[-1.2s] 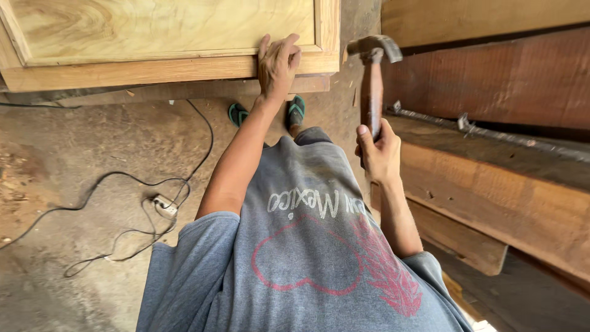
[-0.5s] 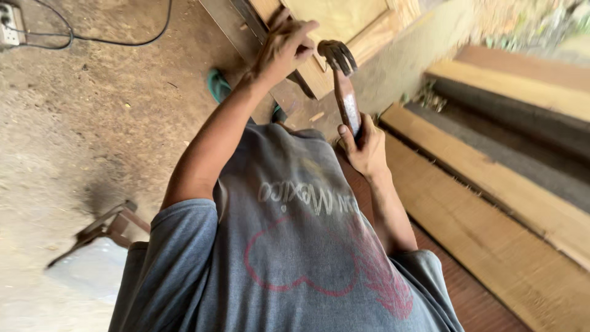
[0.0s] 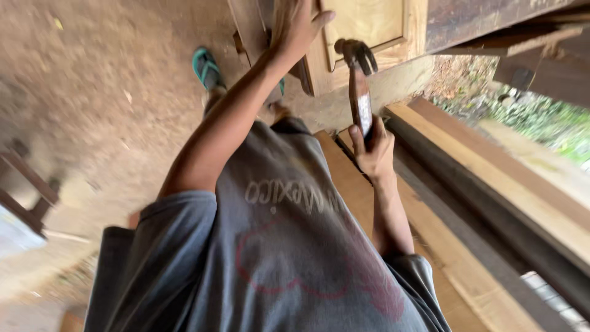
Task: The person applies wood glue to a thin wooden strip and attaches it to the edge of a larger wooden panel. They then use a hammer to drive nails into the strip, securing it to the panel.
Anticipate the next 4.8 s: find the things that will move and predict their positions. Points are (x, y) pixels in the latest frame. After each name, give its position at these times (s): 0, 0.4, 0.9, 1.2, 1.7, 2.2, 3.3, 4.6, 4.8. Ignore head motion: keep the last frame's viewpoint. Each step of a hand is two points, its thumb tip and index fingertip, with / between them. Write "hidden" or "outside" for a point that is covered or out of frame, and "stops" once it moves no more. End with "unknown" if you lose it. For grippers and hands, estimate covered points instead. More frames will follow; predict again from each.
claw hammer with wooden handle: (360, 94) (384, 74) (376, 64) (378, 64) (389, 55) (388, 52) (383, 45) (444, 70) (452, 85)
left hand: (333, 10)/outside (315, 41)/(290, 29) (336, 42)/(315, 33) (339, 39)/(326, 31) (338, 38)/(328, 31) (342, 44)/(338, 43) (340, 39)/(330, 28) (296, 57)/(267, 45) (305, 38)/(274, 25)
right hand: (350, 124)/(361, 118) (384, 111)/(391, 101) (386, 103)/(397, 86) (390, 97)/(402, 79) (399, 88)/(410, 66) (405, 80)/(414, 62) (402, 78)/(416, 63) (431, 97)/(423, 99) (439, 105)/(427, 108)

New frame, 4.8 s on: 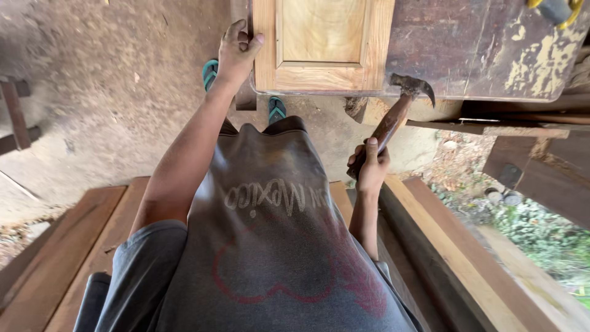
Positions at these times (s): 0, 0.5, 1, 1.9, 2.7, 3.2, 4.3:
claw hammer with wooden handle: (391, 122) (388, 133) (246, 71) outside outside outside outside
left hand: (263, 40)/(241, 23) (265, 32)/(245, 5) (142, 147)/(145, 157) (55, 59)/(51, 59) outside outside outside
right hand: (373, 138)/(366, 143) (369, 150)/(362, 153) (235, 115)/(251, 105) outside outside outside outside

